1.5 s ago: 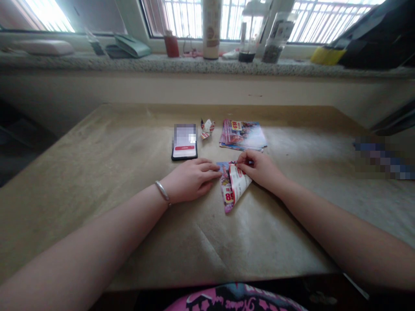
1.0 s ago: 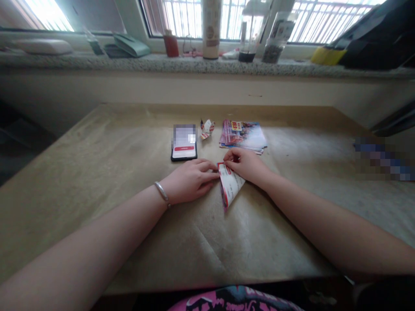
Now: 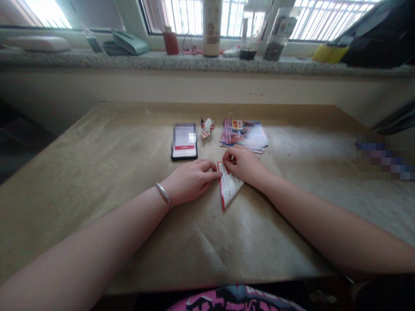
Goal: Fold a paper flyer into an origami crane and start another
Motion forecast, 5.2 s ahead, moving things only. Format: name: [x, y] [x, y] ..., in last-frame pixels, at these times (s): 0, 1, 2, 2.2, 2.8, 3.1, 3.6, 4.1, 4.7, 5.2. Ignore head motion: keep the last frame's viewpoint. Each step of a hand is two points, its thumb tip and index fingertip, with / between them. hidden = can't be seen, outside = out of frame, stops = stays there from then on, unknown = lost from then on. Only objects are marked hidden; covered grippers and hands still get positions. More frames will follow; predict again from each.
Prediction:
left hand: [211, 179]/[222, 176] [211, 179]/[222, 176] [212, 178]/[223, 177] [212, 179]/[223, 177] [212, 178]/[223, 176] [212, 179]/[223, 177] [215, 180]/[221, 178] [219, 180]/[221, 179] [225, 186]/[221, 179] [225, 188]/[222, 178]
right hand: [227, 161]/[226, 164] [226, 165]/[221, 166] [228, 166]/[222, 167] [228, 167]/[222, 168] [227, 165]/[222, 166] [227, 165]/[222, 166] [229, 167]/[225, 168] [230, 174]/[226, 173] [232, 176]/[230, 174] [236, 181]/[234, 182]

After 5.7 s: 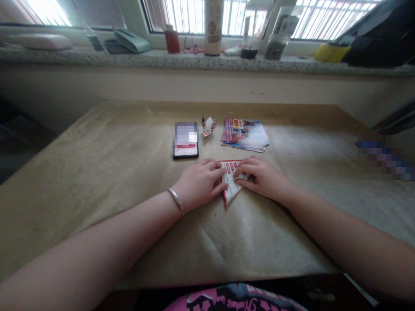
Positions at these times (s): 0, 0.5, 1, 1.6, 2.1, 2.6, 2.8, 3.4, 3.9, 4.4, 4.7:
right hand: [237, 181]/[235, 179] [247, 186]/[243, 190] [255, 185]/[243, 190] [254, 182]/[246, 188] [260, 172]/[254, 177] [262, 167]/[257, 169] [264, 165]/[259, 166] [268, 161]/[262, 163] [270, 159]/[264, 161] [251, 179]/[245, 181] [250, 180]/[245, 181]

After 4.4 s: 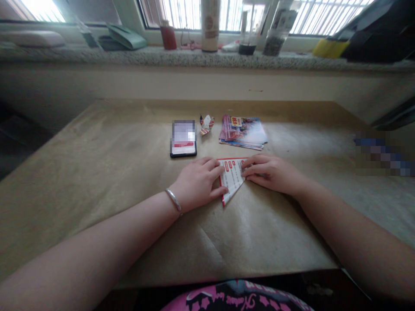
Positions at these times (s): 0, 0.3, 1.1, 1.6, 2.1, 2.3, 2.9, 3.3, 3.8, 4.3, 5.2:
red and white folded paper flyer: [234, 175] [233, 175] [229, 163] [229, 163] [228, 164] stops
left hand: [228, 189]/[224, 173] [226, 182]/[222, 169] [222, 177]/[228, 176] [224, 181]/[230, 178] [222, 181]/[226, 179] [220, 181]/[223, 180] [214, 179]/[217, 180] [210, 179]/[213, 181] [200, 179]/[205, 183] [193, 178]/[201, 184] [184, 175]/[191, 183]
right hand: [249, 176]/[243, 179] [248, 177]/[244, 179] [235, 174]/[236, 175] stops

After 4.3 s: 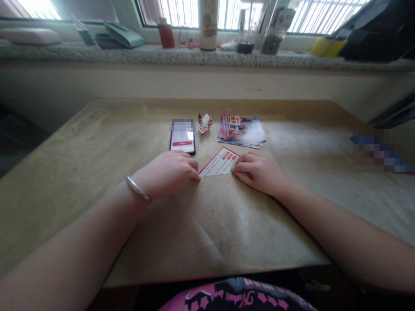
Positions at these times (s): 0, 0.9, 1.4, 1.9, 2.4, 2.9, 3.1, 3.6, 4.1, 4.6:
left hand: [192, 176]/[200, 183] [183, 173]/[189, 181] [208, 177]/[219, 173] [210, 180]/[217, 172] [206, 175]/[211, 176] [196, 175]/[201, 179] [194, 176]/[197, 179] [190, 177]/[196, 181] [194, 175]/[194, 177] [208, 171]/[211, 169]
right hand: [236, 173]/[234, 175] [236, 173]/[234, 175] [232, 172]/[224, 173] [236, 170]/[228, 171] [249, 167]/[237, 170] [260, 163]/[251, 170] [263, 163]/[255, 170] [270, 161]/[261, 169] [267, 158]/[260, 161] [242, 164]/[240, 155]

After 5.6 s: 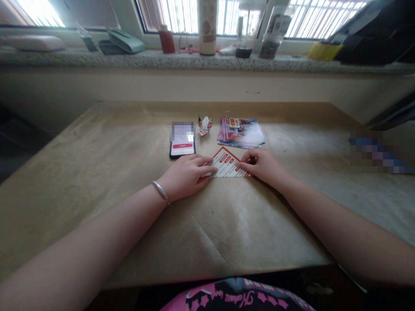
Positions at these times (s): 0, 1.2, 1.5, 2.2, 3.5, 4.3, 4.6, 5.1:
red and white folded paper flyer: [226, 165] [226, 166] [226, 165] [226, 170] [224, 176] [225, 171] [226, 177] [227, 175]
left hand: [211, 175]/[217, 172] [210, 176]/[219, 157] [213, 182]/[223, 167] [213, 182]/[223, 170] [218, 194]/[224, 175] [215, 187]/[223, 176] [214, 187]/[222, 174] [217, 197]/[224, 176]
right hand: [238, 164]/[243, 166] [245, 163]/[236, 166] [247, 159]/[238, 165] [234, 175]/[233, 170] [237, 179]/[225, 177] [244, 182]/[236, 185] [249, 183]/[244, 189] [249, 179]/[240, 180]

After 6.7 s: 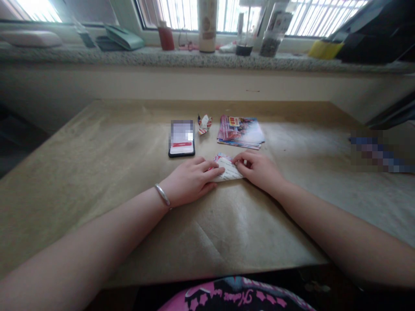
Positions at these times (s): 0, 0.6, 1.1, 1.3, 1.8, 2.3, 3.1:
right hand: [237, 164]/[233, 165] [230, 178]/[223, 166] [229, 180]/[222, 161] [229, 180]/[222, 160] [229, 180]/[220, 158] [227, 166]/[220, 155] [228, 166]/[220, 155]

